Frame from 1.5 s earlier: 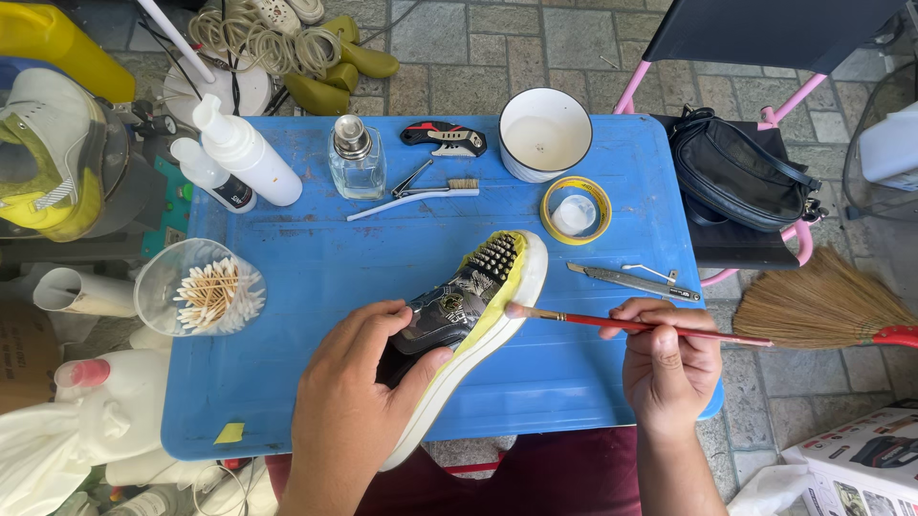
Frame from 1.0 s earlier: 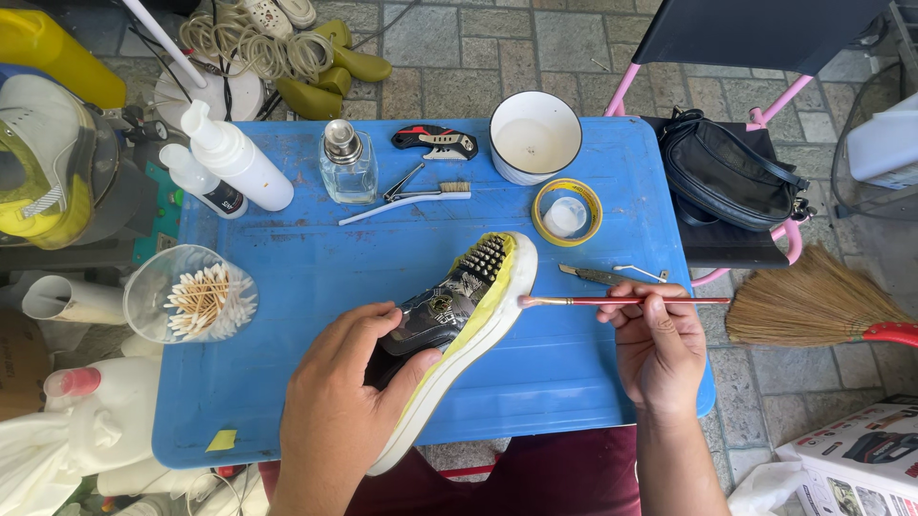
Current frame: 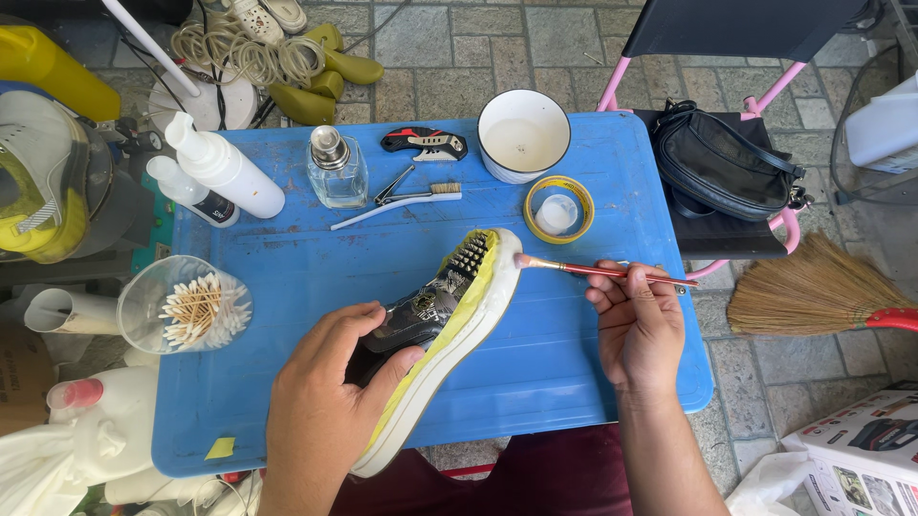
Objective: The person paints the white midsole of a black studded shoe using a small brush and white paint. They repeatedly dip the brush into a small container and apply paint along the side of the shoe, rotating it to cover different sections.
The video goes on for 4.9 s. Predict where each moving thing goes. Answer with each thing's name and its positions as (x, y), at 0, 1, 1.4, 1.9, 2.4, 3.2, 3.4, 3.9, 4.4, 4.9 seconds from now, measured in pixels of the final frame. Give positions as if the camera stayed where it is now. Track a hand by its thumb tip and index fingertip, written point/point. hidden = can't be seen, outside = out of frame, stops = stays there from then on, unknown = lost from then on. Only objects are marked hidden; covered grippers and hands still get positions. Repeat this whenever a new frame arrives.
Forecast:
red-handled paintbrush: (605, 272) (608, 269) (608, 273) (604, 264) (603, 259) (606, 266) (607, 266) (612, 268) (684, 240) (614, 208)
right hand: (642, 271)/(630, 269) (648, 268)/(638, 265) (647, 271)/(635, 269) (642, 264)/(629, 261) (641, 262)/(629, 258) (646, 267)/(632, 265) (645, 265)/(635, 264) (650, 269)/(639, 266) (706, 236)/(715, 236) (596, 203)/(618, 206)

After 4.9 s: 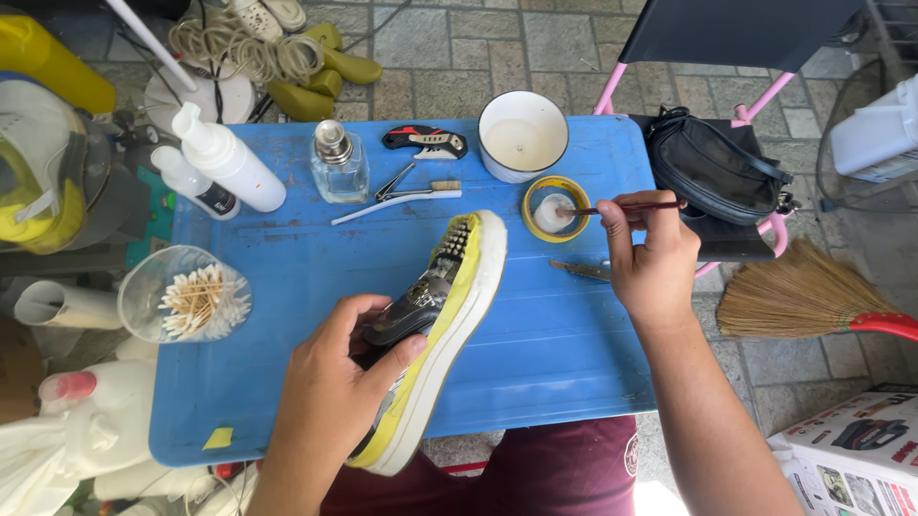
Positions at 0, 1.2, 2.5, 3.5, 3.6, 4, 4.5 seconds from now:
black studded shoe with white sole and yellow tape: (438, 328) (463, 332) (468, 324) (470, 323) (467, 322) (467, 324) (460, 330)
red-handled paintbrush: (620, 209) (628, 290) (616, 308) (610, 304) (611, 300) (617, 289) (621, 295)
left hand: (424, 338)/(387, 303) (459, 343)/(424, 303) (465, 339)/(427, 298) (464, 339)/(429, 299) (464, 339)/(429, 300) (461, 339)/(428, 301) (460, 340)/(423, 313)
right hand: (603, 203)/(624, 207) (663, 289)/(659, 286) (645, 311)/(646, 304) (643, 302)/(643, 292) (643, 300)/(647, 291) (651, 291)/(651, 285) (655, 298)/(655, 292)

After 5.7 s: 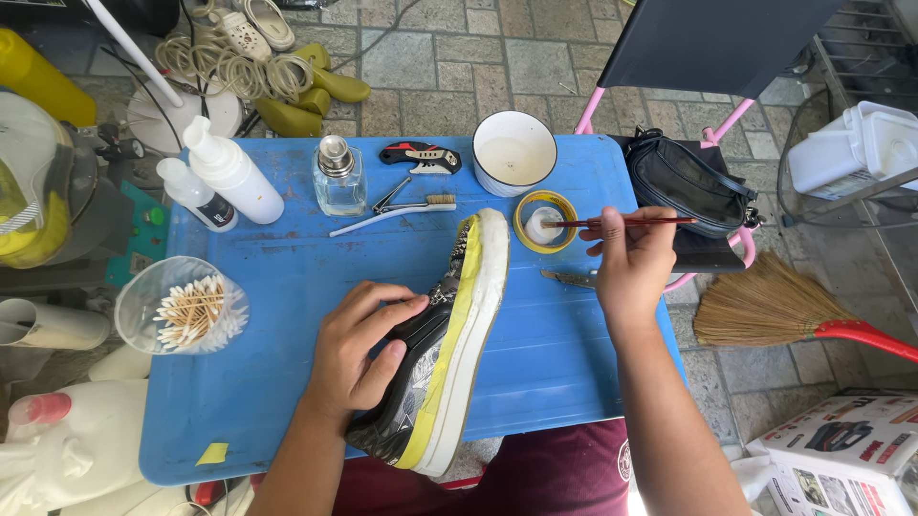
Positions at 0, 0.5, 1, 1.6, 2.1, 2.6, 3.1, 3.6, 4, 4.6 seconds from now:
red-handled paintbrush: (618, 222) (634, 235) (613, 314) (595, 328) (584, 330) (586, 338) (579, 348) (589, 336) (590, 329) (644, 302)
left hand: (405, 338)/(421, 301) (404, 333)/(424, 290) (408, 330)/(428, 291) (407, 331)/(427, 289) (422, 351)/(426, 290) (420, 346)/(426, 290) (419, 346)/(422, 290) (418, 343)/(424, 288) (418, 342)/(423, 287) (406, 332)/(423, 287)
right hand: (609, 210)/(626, 217) (656, 225)/(656, 235) (647, 315)/(651, 306) (617, 332)/(629, 324) (608, 334)/(620, 326) (607, 346)/(621, 337) (603, 352)/(613, 342) (615, 338)/(620, 332) (619, 331)/(622, 328) (675, 309)/(679, 303)

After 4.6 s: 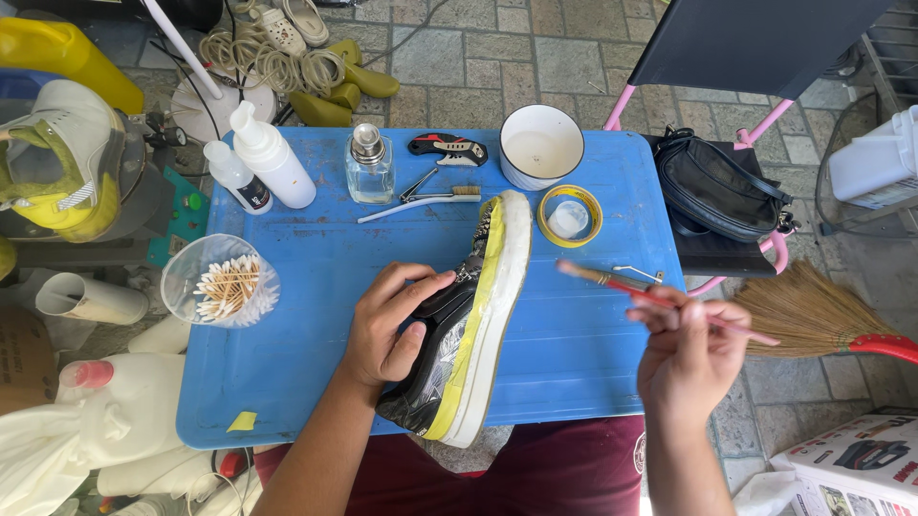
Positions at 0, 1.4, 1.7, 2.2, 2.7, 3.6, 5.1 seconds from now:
red-handled paintbrush: (666, 302) (646, 274) (605, 332) (599, 357) (591, 357) (598, 350) (642, 230)
right hand: (697, 310)/(702, 304) (693, 266)/(677, 270) (635, 334)/(635, 327) (624, 366)/(634, 354) (618, 367)/(626, 358) (642, 352)/(626, 352) (640, 222)/(645, 233)

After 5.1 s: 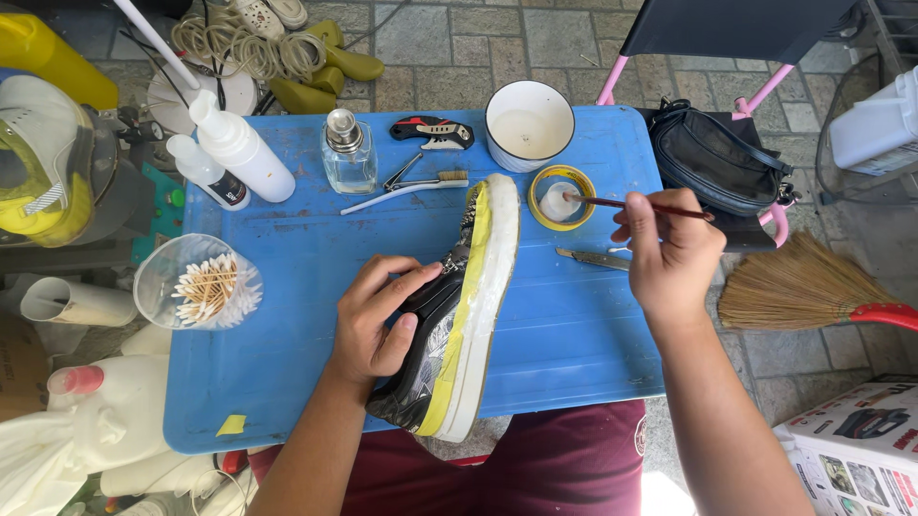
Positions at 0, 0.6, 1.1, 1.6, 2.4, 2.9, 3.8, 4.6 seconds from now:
red-handled paintbrush: (635, 206) (661, 213) (615, 300) (612, 321) (613, 332) (604, 352) (613, 296) (630, 293)
right hand: (633, 198)/(639, 210) (700, 197)/(687, 213) (671, 298)/(653, 305) (648, 325)/(642, 321) (657, 337)/(643, 343) (650, 351)/(634, 359) (653, 303)/(646, 307) (665, 301)/(659, 302)

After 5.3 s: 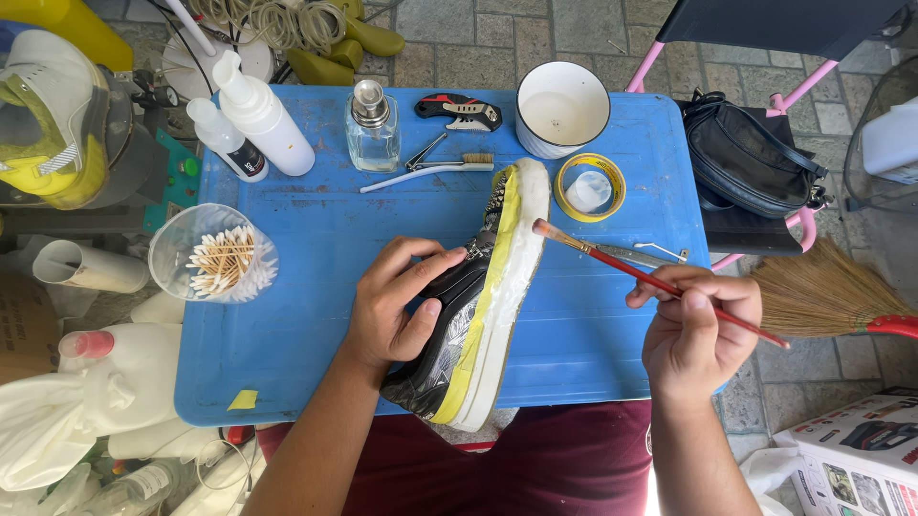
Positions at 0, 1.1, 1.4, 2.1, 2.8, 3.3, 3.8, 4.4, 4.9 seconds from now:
red-handled paintbrush: (658, 284) (661, 219) (701, 210) (705, 197) (667, 209) (671, 217) (669, 245) (601, 351) (605, 360)
right hand: (695, 294)/(691, 295) (705, 213)/(693, 228) (745, 213)/(731, 228) (736, 174)/(727, 194) (719, 195)/(702, 215) (724, 206)/(706, 224) (730, 238)/(703, 257) (642, 354)/(630, 348) (645, 362)/(630, 357)

